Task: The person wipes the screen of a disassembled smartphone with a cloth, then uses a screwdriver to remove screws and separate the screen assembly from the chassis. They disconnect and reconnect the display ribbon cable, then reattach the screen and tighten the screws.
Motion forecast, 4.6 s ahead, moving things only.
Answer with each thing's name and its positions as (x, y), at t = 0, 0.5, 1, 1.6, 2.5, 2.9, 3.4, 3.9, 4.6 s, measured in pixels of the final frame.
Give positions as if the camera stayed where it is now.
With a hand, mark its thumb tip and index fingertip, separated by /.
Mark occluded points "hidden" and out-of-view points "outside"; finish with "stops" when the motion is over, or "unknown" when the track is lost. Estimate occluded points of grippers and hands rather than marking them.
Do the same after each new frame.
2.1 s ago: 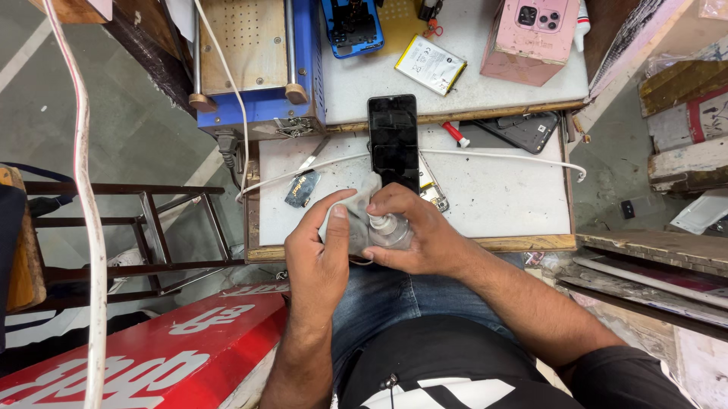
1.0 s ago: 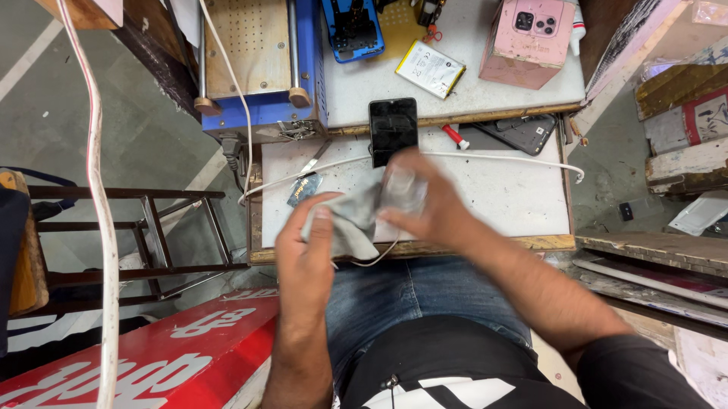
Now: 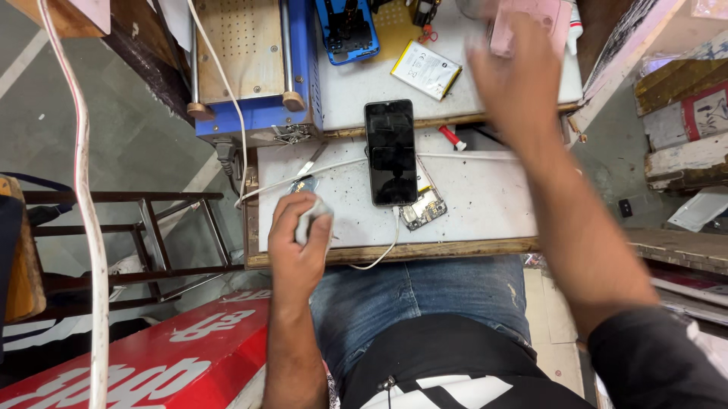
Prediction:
grey cleaning cloth: (315, 220) (387, 118) (403, 172) (388, 132) (378, 197) (390, 122) (405, 122) (414, 126) (407, 116)
black phone screen assembly: (391, 152) (394, 154) (389, 144) (393, 156) (388, 155) (395, 157) (396, 167) (395, 171) (392, 161)
left hand: (327, 214)/(319, 207) (370, 124)/(392, 108) (390, 185)/(398, 173) (378, 144)/(385, 133) (371, 209)/(375, 195) (385, 145)/(388, 131) (396, 136)/(401, 127) (404, 139)/(411, 129) (401, 120)/(408, 110)
right hand: (463, 47)/outside (399, 242)/(391, 211) (396, 246)/(389, 210) (399, 245)/(393, 212) (400, 247)/(393, 216) (402, 246)/(395, 215) (407, 243)/(398, 217) stops

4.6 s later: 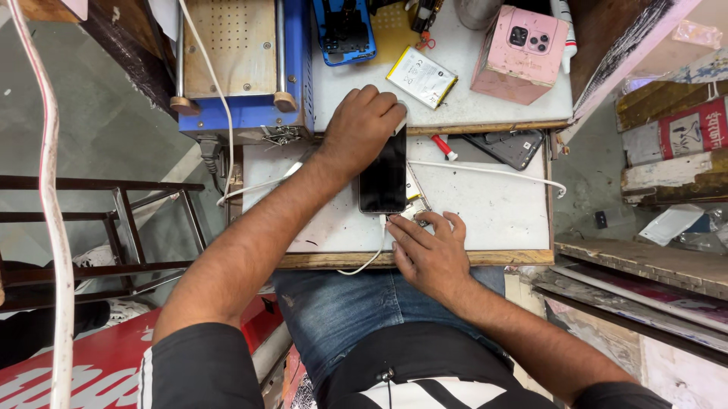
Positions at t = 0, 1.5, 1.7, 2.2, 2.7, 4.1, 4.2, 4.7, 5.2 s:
grey cleaning cloth: (399, 120) (370, 120) (373, 174) (396, 139) (407, 212) (417, 208) (412, 179) (397, 202) (389, 104)
black phone screen assembly: (383, 167) (385, 159) (384, 157) (388, 165) (381, 156) (383, 151) (383, 136) (383, 153) (386, 161)
left hand: (393, 124)/(400, 114) (364, 139)/(369, 132) (365, 196)/(368, 189) (376, 151)/(396, 134) (396, 224)/(403, 211) (407, 205)/(408, 201) (406, 185)/(404, 181) (384, 199)/(390, 190) (377, 110)/(380, 104)

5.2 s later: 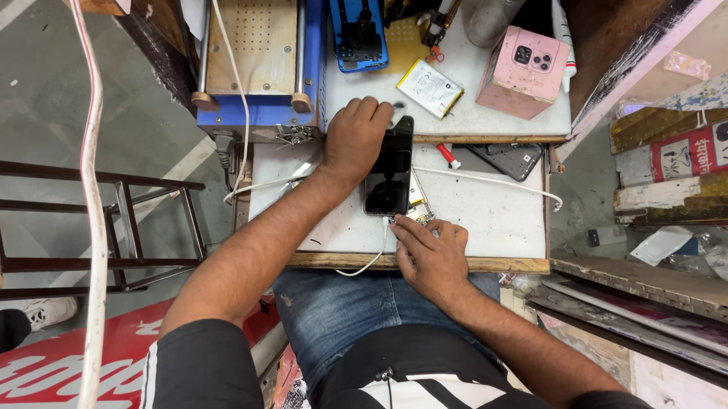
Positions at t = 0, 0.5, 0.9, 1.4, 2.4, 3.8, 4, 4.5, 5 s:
grey cleaning cloth: (396, 112) (392, 223) (386, 125) (388, 219) (409, 134) (414, 152) (417, 204) (459, 228) (573, 49)
black phone screen assembly: (390, 167) (388, 163) (390, 166) (387, 163) (390, 178) (392, 184) (387, 157) (388, 164) (388, 164)
left hand: (384, 118)/(388, 112) (375, 228)/(385, 217) (368, 136)/(378, 123) (362, 229)/(378, 216) (388, 145)/(408, 135) (399, 155)/(416, 151) (397, 212)/(410, 206) (456, 232)/(457, 215) (356, 217)/(353, 202)
right hand: (401, 245)/(394, 224) (399, 245)/(396, 228) (400, 246)/(394, 225) (399, 245)/(395, 226) (399, 246)/(392, 224) (395, 235)/(387, 209) (395, 235)/(393, 218) (430, 244)/(460, 220) (568, 107)/(622, 51)

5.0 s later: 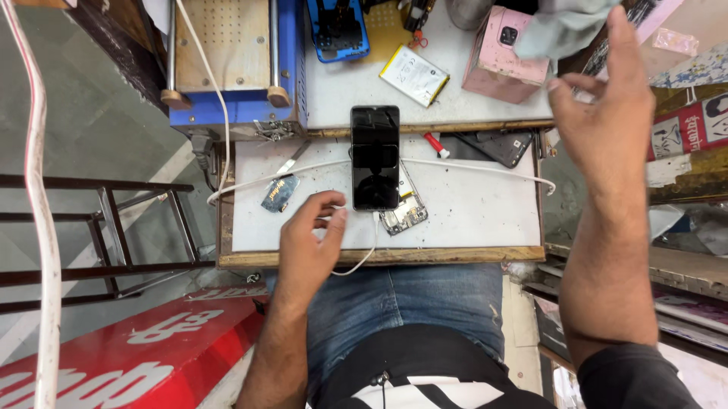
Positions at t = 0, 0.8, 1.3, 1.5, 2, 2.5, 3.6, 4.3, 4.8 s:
black phone screen assembly: (375, 158) (379, 153) stops
left hand: (345, 213)/(342, 198) (361, 185)/(355, 180) (364, 170)/(367, 170) (362, 171)/(363, 170) (359, 178)/(357, 173) (359, 183)/(361, 178) (359, 181)/(361, 174) stops
right hand: (557, 90)/(611, 29) (416, 227)/(408, 204) (405, 227)/(399, 204) (406, 230)/(397, 206) (410, 233)/(403, 211) (421, 226)/(416, 207) (428, 225)/(423, 213) (376, 219)/(396, 230) (372, 217)/(395, 229)

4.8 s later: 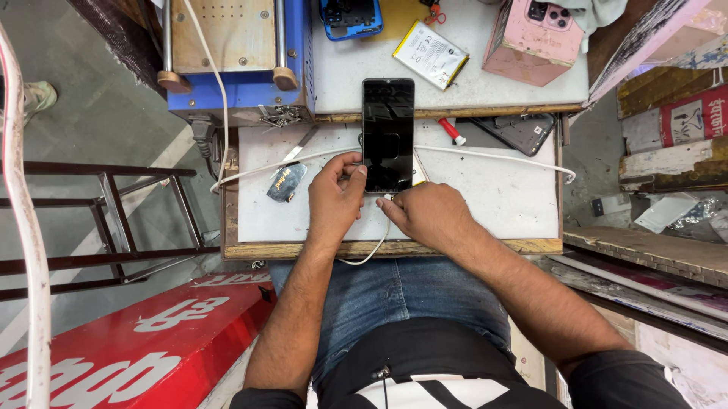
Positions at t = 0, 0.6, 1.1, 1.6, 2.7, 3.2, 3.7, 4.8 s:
black phone screen assembly: (388, 134) (381, 131) (381, 124) (379, 132) (433, 148) (414, 153) (375, 145) (387, 146)
white charging cable: (381, 241) (377, 238) (377, 238) (377, 238) (385, 205) (362, 174) (350, 233) (355, 236)
left hand: (364, 170)/(364, 159) (357, 162)/(357, 155) (356, 156)/(358, 156) (364, 160)/(366, 159) (393, 202)/(383, 190) (383, 179)/(383, 161) (358, 156)/(369, 147) (361, 157)/(372, 149)
right hand: (380, 206)/(403, 218) (410, 313)/(436, 309) outside outside (440, 154)/(437, 142) (427, 150)/(413, 136) (423, 184)/(416, 175) (431, 188)/(425, 158)

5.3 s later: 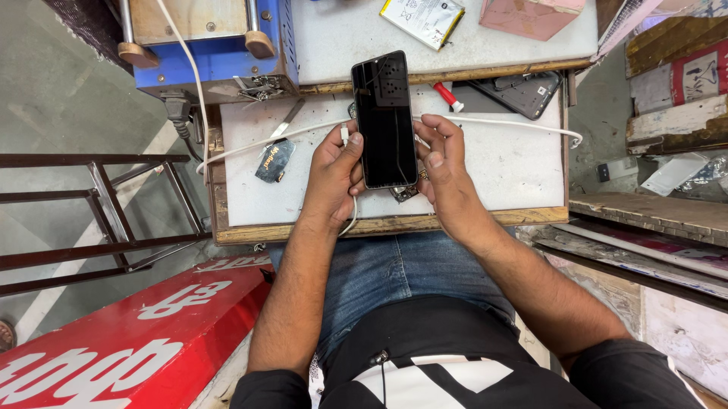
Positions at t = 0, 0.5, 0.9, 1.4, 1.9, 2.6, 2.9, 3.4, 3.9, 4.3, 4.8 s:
black phone screen assembly: (384, 120) (383, 120) (389, 130) (454, 121) (454, 124) (459, 126) (459, 125) (453, 123) (450, 122) (444, 140) (430, 149)
white charging cable: (354, 214) (352, 214) (350, 149) (403, 189) (353, 240) (352, 240) (351, 239) (342, 242) (385, 181) (378, 265) (348, 256)
left hand: (358, 133)/(369, 125) (357, 135)/(367, 125) (378, 143)/(375, 132) (425, 177)/(423, 163) (450, 189)/(454, 171) (453, 190)/(454, 172) (457, 188)/(456, 171) (443, 185)/(439, 164) (390, 187)/(397, 171) (381, 258)/(380, 234) (307, 145)/(300, 132)
right hand: (437, 154)/(428, 118) (442, 140)/(434, 118) (435, 173)/(432, 124) (485, 132)/(436, 125) (484, 139)/(444, 120) (482, 140)/(442, 133) (484, 137)/(434, 142) (482, 138)/(435, 134) (484, 136)/(431, 127) (475, 149)/(450, 129) (479, 164)/(470, 146)

